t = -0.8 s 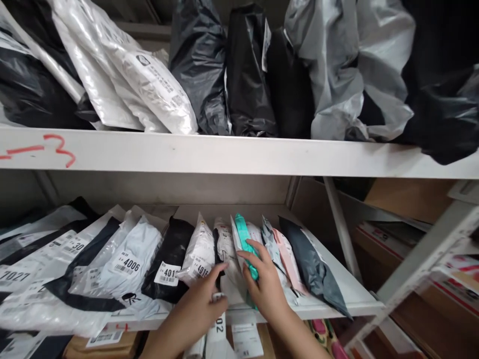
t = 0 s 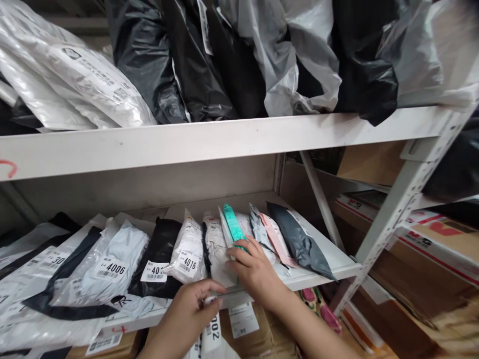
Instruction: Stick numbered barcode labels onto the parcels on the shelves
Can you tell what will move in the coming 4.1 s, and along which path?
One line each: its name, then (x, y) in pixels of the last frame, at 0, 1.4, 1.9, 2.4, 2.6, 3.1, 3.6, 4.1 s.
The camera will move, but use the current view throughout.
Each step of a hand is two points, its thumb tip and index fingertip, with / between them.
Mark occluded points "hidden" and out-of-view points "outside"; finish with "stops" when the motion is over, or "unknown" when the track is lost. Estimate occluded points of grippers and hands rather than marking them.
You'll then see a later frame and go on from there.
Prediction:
strip of numbered barcode labels: (210, 337) (200, 346) (213, 356) (208, 352) (205, 354) (201, 344) stops
teal plastic parcel: (234, 227) (237, 246) stops
small white parcel with black print: (217, 249) (207, 253) (211, 260) (216, 268) (220, 269) (218, 259) (217, 255) (217, 248)
flat white parcel: (225, 227) (218, 248) (223, 241) stops
barcode label 5001: hidden hidden (225, 310) (251, 282) (250, 301) (226, 279) (223, 286) hidden
left hand: (222, 300)/(225, 296) (208, 293)/(209, 265) (226, 308)/(225, 297) (221, 309)/(218, 269) (214, 310)/(223, 261) (199, 290)/(232, 260) (205, 276)/(233, 257) (207, 279)/(224, 269)
right hand: (232, 264)/(229, 267) (220, 289)/(225, 284) (226, 321)/(221, 316) (254, 274)/(253, 285) (253, 285)/(256, 294) (232, 292)/(227, 290) (231, 287)/(224, 287) (231, 278)/(228, 285)

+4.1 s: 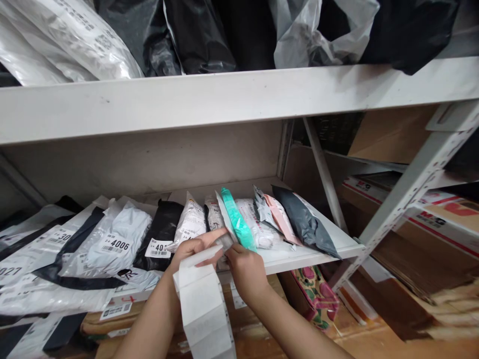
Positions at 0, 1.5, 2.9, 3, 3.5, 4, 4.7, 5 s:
strip of numbered barcode labels: (204, 309) (200, 314) (208, 326) (208, 326) (207, 317) (210, 309) (213, 306) (214, 306)
teal plastic parcel: (237, 219) (237, 219) (246, 218) (247, 218) (258, 218) stops
small white parcel with black print: (219, 227) (220, 236) (224, 260) stops
flat white parcel: (225, 215) (225, 215) (220, 225) stops
left hand: (209, 254)/(226, 244) (202, 261)/(231, 234) (211, 260)/(211, 235) (210, 262)/(210, 236) (209, 261)/(210, 235) (210, 262)/(213, 235) (216, 264)/(208, 238) (217, 265)/(208, 238)
right hand: (234, 256)/(230, 263) (246, 297)/(231, 264) (240, 243)/(236, 222) (240, 242)/(239, 222) (247, 237)/(249, 221) stops

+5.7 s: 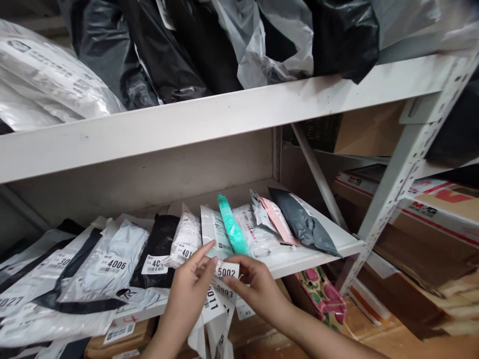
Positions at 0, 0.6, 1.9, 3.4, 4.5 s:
strip of numbered barcode labels: (217, 309) (230, 306) (207, 301) (207, 324) (246, 295)
barcode label 5002: (227, 272) (230, 266) (208, 254) (213, 251) (217, 248)
barcode label 5003: (223, 291) (231, 286) (209, 279) hidden (246, 269)
barcode label 5004: hidden (232, 300) hidden hidden (245, 299)
barcode label 5005: hidden (234, 315) hidden (211, 329) hidden
left hand: (218, 257)/(212, 242) (225, 268)/(219, 267) (209, 254)/(197, 277) (202, 250)/(204, 264) (236, 268)/(229, 289)
right hand: (224, 278)/(223, 265) (232, 263)/(232, 266) (220, 249)/(219, 252) (216, 263)/(211, 248) (251, 269)/(252, 264)

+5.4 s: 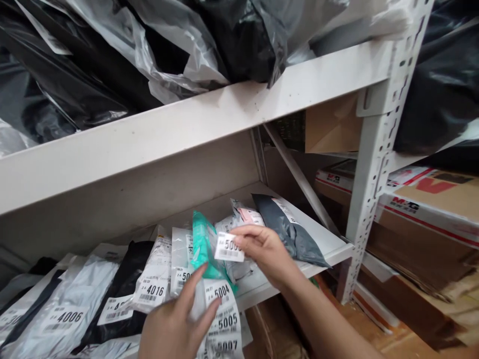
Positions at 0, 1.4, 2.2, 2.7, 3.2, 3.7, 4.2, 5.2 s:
strip of numbered barcode labels: (223, 321) (242, 358) (273, 329) (261, 326) (258, 323) (257, 317) (258, 318) (272, 307)
barcode label 5003: (230, 247) hidden (198, 263) stops
barcode label 5004: (219, 293) (237, 327) (258, 281) (246, 279) (245, 265) (241, 260) (247, 266) hidden
barcode label 5005: (225, 322) outside (269, 315) (254, 305) hidden hidden hidden (262, 276)
right hand: (235, 236)/(232, 231) (233, 354)/(238, 329) (255, 278)/(254, 280) (239, 274)/(248, 280) (239, 261)/(247, 270) (236, 261)/(240, 268) (245, 267)/(255, 280) (269, 284)/(279, 293)

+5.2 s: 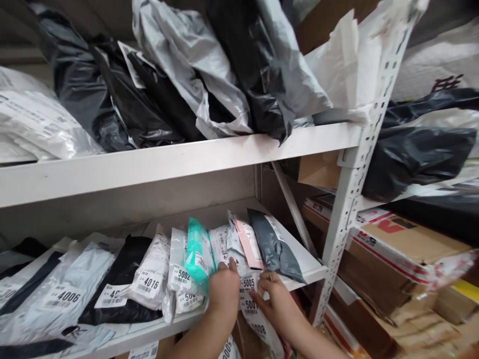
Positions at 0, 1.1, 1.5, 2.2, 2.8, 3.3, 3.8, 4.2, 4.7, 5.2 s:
strip of numbered barcode labels: (253, 311) (223, 311) (214, 313) (235, 316) (225, 305) (226, 310) (226, 311) (225, 314) (224, 317) (242, 319)
white parcel with red print: (220, 244) (214, 238) (220, 233) (244, 232) stops
light grey parcel: (234, 241) (232, 232) (233, 238) (253, 242) stops
pink parcel: (249, 243) (252, 245) (259, 244) stops
barcode label 5005: (248, 283) hidden hidden (241, 284) (227, 271) stops
left hand: (226, 274)/(230, 260) (234, 254)/(234, 257) (223, 271)/(228, 264) (218, 276)/(222, 282) (226, 269)/(222, 267) (228, 267)/(222, 269) (226, 265)/(220, 267) (224, 265)/(218, 269) (224, 263)/(219, 266) (221, 279)/(222, 269)
right hand: (253, 291)/(260, 299) (244, 294)/(243, 295) (238, 300)/(237, 294) (249, 299)/(241, 283) (235, 272)/(228, 281) (238, 273)/(230, 279) (238, 274)/(230, 286) (236, 275)/(231, 296) (232, 289)/(224, 301) (259, 314)/(253, 308)

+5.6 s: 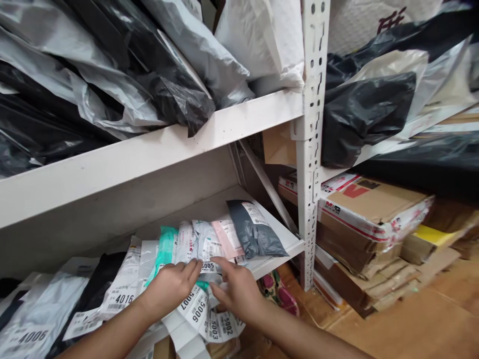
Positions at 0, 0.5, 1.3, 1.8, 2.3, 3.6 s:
strip of numbered barcode labels: (206, 319) (204, 317) (223, 306) (220, 321) (240, 307) (242, 315)
left hand: (180, 273)/(199, 263) (200, 276)/(201, 269) (217, 271)/(209, 284) (221, 270)/(213, 265) (229, 257)/(231, 261) (215, 250)/(221, 247)
right hand: (212, 282)/(210, 264) (216, 274)/(206, 274) (227, 263)/(226, 256) (224, 272)/(232, 274) (237, 262)/(235, 268) (225, 281)/(237, 290)

